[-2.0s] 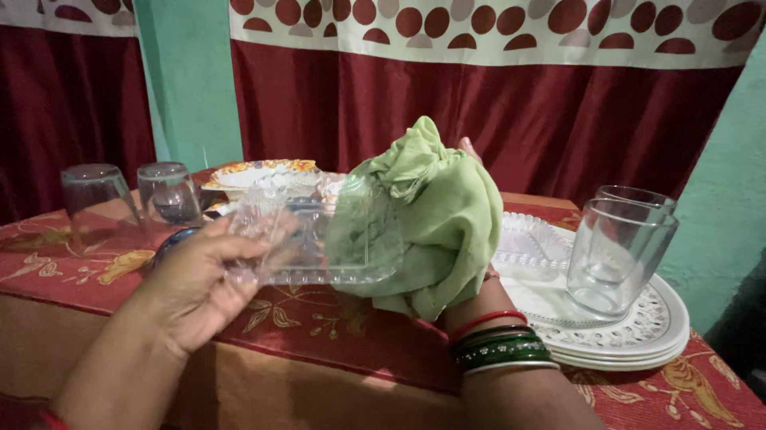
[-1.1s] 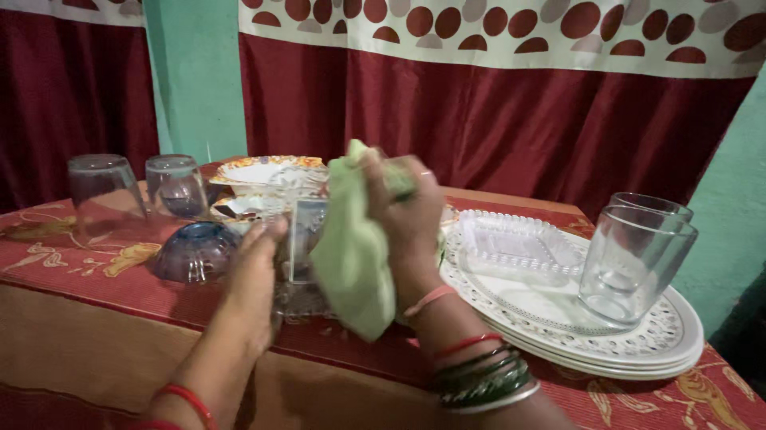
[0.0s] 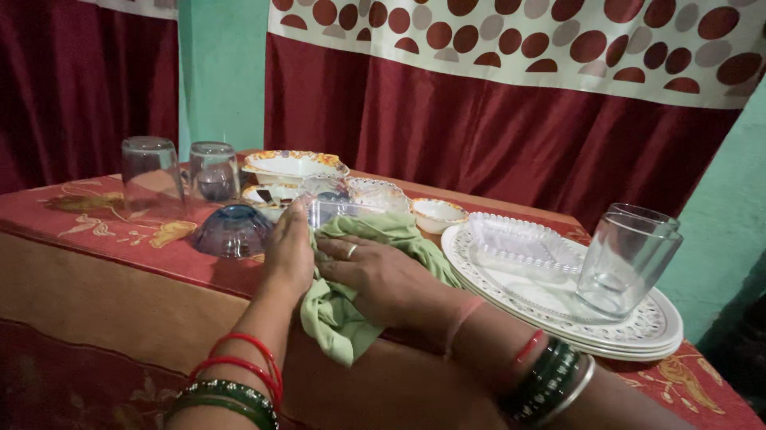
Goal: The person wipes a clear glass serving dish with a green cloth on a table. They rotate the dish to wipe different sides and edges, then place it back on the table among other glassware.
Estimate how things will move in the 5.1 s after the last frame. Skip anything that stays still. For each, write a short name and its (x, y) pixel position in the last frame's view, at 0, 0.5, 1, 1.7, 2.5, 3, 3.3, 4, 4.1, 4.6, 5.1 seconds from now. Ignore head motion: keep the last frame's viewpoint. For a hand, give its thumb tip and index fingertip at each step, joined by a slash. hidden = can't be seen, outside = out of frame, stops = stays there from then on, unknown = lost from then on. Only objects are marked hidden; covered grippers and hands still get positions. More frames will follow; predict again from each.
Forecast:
green cloth: (365, 269) (371, 245) (377, 267) (376, 255) (377, 242) (388, 255) (386, 286) (380, 291) (385, 288) (392, 251) (392, 233)
clear square glass dish: (353, 217) (334, 214) (361, 209) (349, 207) (350, 191) (348, 206) (362, 230) (354, 226) (351, 221) (336, 213) (224, 117)
left hand: (296, 206)/(303, 198) (312, 208)/(324, 201) (309, 202)/(318, 200) (309, 204)/(321, 203) (315, 200)/(325, 199) (323, 204)/(315, 191) (320, 211)/(317, 196) (308, 208)/(313, 203) (308, 203)/(313, 197) (316, 210)/(320, 199) (126, 81)/(143, 84)
right hand: (347, 291)/(316, 261) (358, 240)/(360, 195) (341, 274)/(325, 238) (346, 289)/(329, 237) (335, 245)/(323, 212) (357, 260)/(359, 209) (358, 309)/(345, 282) (368, 295)/(341, 266) (364, 279)/(339, 252) (377, 233)/(363, 200) (382, 218)/(380, 177)

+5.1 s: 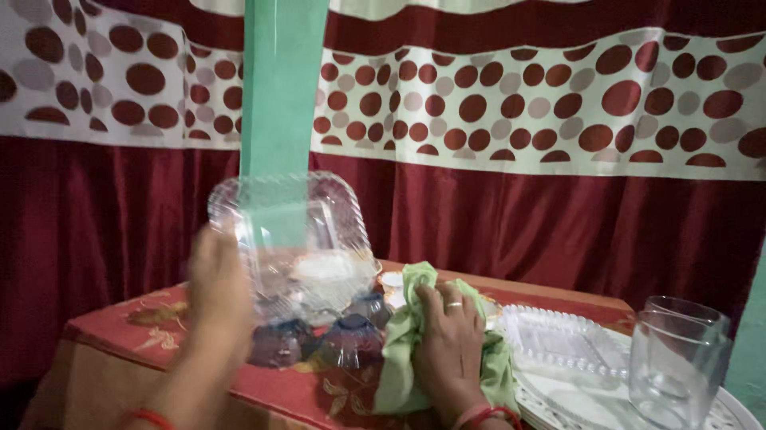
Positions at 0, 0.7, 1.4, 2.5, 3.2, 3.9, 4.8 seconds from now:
green cloth: (437, 340) (415, 355) (417, 355) (402, 356) (442, 350) (436, 361) (436, 361)
clear square glass dish: (293, 247) (193, 227) (151, 277) (323, 290) (262, 280) (348, 286) (363, 290)
left hand: (228, 233)/(237, 229) (145, 237)/(173, 221) (114, 285)/(132, 270) (284, 280)/(296, 275) (222, 272)/(245, 274) (279, 278)/(288, 292) (365, 340)/(319, 307)
right hand: (425, 324)/(422, 287) (379, 357)/(371, 320) (377, 357)/(375, 319) (359, 330)/(380, 278) (391, 342)/(400, 304) (393, 306)/(401, 307) (437, 294)/(427, 300)

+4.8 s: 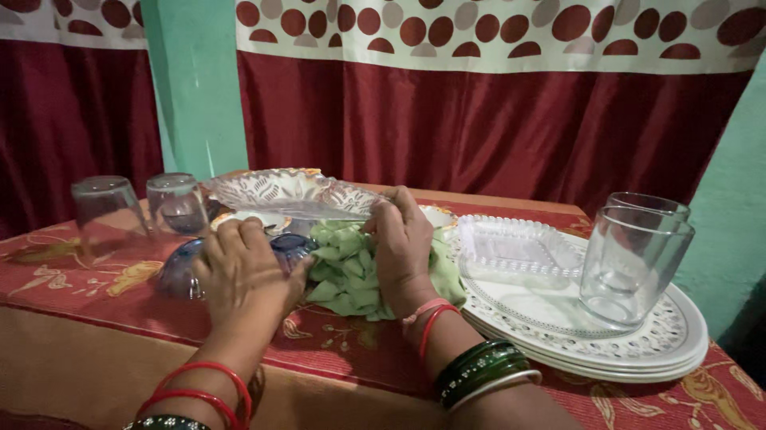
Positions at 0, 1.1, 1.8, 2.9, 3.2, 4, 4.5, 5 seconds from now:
green cloth: (377, 270) (377, 270) (377, 270) (377, 270) (381, 262) (391, 279) (372, 283) (407, 244)
clear square glass dish: (297, 201) (299, 207) (274, 244) (252, 281) (253, 283) (246, 272) (278, 256) (278, 256)
blue glass bowl: (191, 269) (115, 270) stops
blue glass bowl: (291, 254) (259, 250) (215, 247) stops
left hand: (309, 258)/(252, 226) (279, 254)/(266, 239) (247, 257)/(189, 251) (205, 246)/(196, 238) (293, 327)/(297, 273) (332, 304)/(323, 270) (316, 268)/(318, 260) (400, 164)/(400, 162)
right hand: (384, 200)/(373, 209) (384, 206)/(373, 214) (362, 219)/(355, 229) (346, 240)/(336, 237) (348, 243)/(364, 198) (358, 257)/(375, 250) (355, 256)/(367, 253) (426, 198)/(421, 213)

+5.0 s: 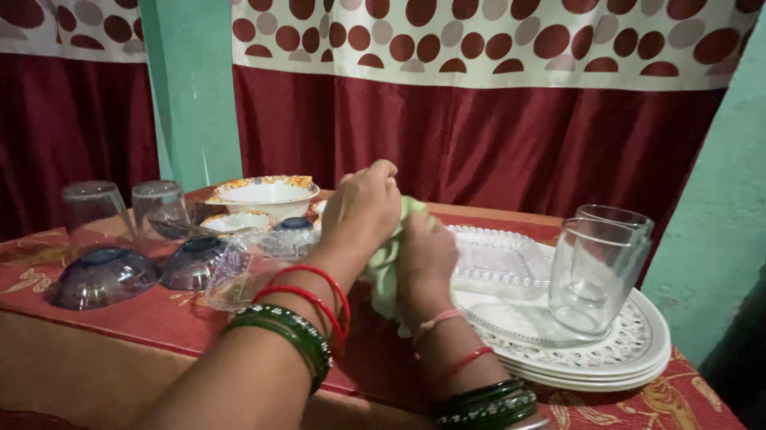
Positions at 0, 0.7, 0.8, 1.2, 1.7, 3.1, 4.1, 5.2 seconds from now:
green cloth: (393, 257) (377, 230) (369, 228) (387, 222) (393, 214) (369, 224) (420, 233) (355, 254)
clear square glass dish: (497, 257) (497, 257) (497, 257) (497, 257) (497, 257) (342, 164) (348, 214) (301, 202)
left hand: (390, 178)/(390, 176) (398, 205)/(414, 198) (403, 204)/(418, 197) (428, 183)/(438, 178) (437, 163)/(444, 161) (302, 220)/(308, 204) (284, 243)/(296, 252) (288, 238)/(310, 232)
right hand: (415, 211)/(411, 227) (426, 200)/(405, 195) (425, 197)/(405, 198) (438, 195)/(408, 177) (446, 192)/(420, 177) (346, 207)/(384, 202) (450, 193)/(420, 186) (314, 270)/(315, 231)

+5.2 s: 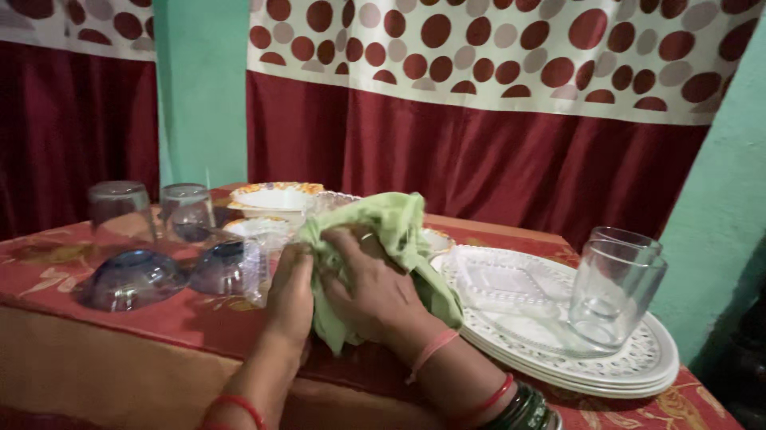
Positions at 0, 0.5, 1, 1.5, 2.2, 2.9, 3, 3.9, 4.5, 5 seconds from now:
green cloth: (377, 263) (387, 269) (380, 272) (382, 273) (390, 279) (442, 288) (427, 292) (434, 297) (406, 272) (398, 230)
clear square glass dish: (329, 213) (329, 223) (330, 227) (331, 228) (353, 245) (359, 263) (359, 259) (361, 258) (339, 245) (326, 200)
left hand: (304, 244)/(323, 238) (308, 252)/(326, 241) (307, 242)/(325, 236) (304, 241)/(324, 243) (308, 241)/(325, 244) (316, 250)/(320, 240) (316, 243)/(321, 236) (317, 244)/(321, 238) (324, 245)/(318, 229) (287, 194)/(297, 180)
right hand: (330, 276)/(331, 238) (340, 278)/(339, 242) (332, 283)/(330, 251) (322, 283)/(328, 256) (341, 304)/(335, 276) (391, 291)/(387, 275) (366, 305)/(364, 287) (370, 296)/(371, 279) (368, 253)/(365, 242) (360, 210)/(352, 190)

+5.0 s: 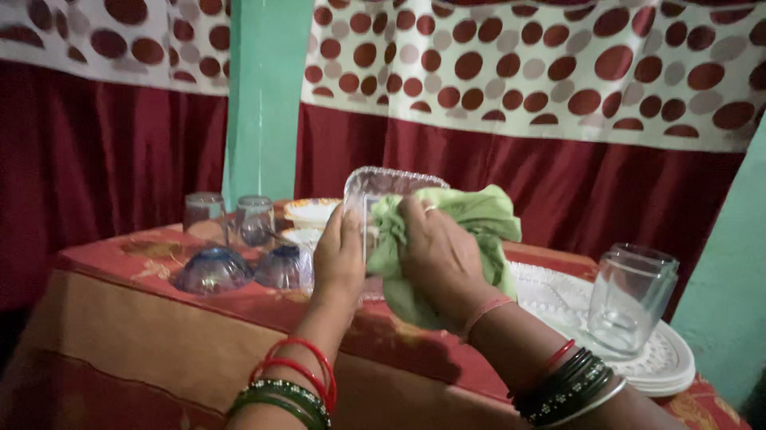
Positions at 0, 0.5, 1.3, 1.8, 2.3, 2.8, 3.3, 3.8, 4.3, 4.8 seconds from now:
green cloth: (445, 248) (464, 141) (477, 77) (450, 84) (404, 125) (407, 66) (405, 92) (398, 185) (446, 86) (375, 113)
clear square glass dish: (389, 221) (359, 112) (356, 86) (338, 88) (310, 46) (333, 153) (304, 93) (294, 77) (315, 155) (269, 153)
left hand: (351, 216)/(356, 204) (321, 90)/(318, 80) (290, 25)/(310, 29) (280, 11)/(307, 30) (248, 25)/(271, 20) (271, 39)/(293, 57) (269, 39)/(288, 44) (189, 0)/(214, 8) (301, 208)/(295, 181) (324, 168)/(323, 128)
right hand: (413, 231)/(407, 214) (396, 144)/(390, 91) (415, 92)/(392, 34) (381, 87)/(384, 21) (345, 144)/(305, 84) (337, 78)/(302, 45) (332, 113)/(281, 71) (316, 236)/(327, 164) (369, 163)/(352, 139) (276, 72)/(261, 22)

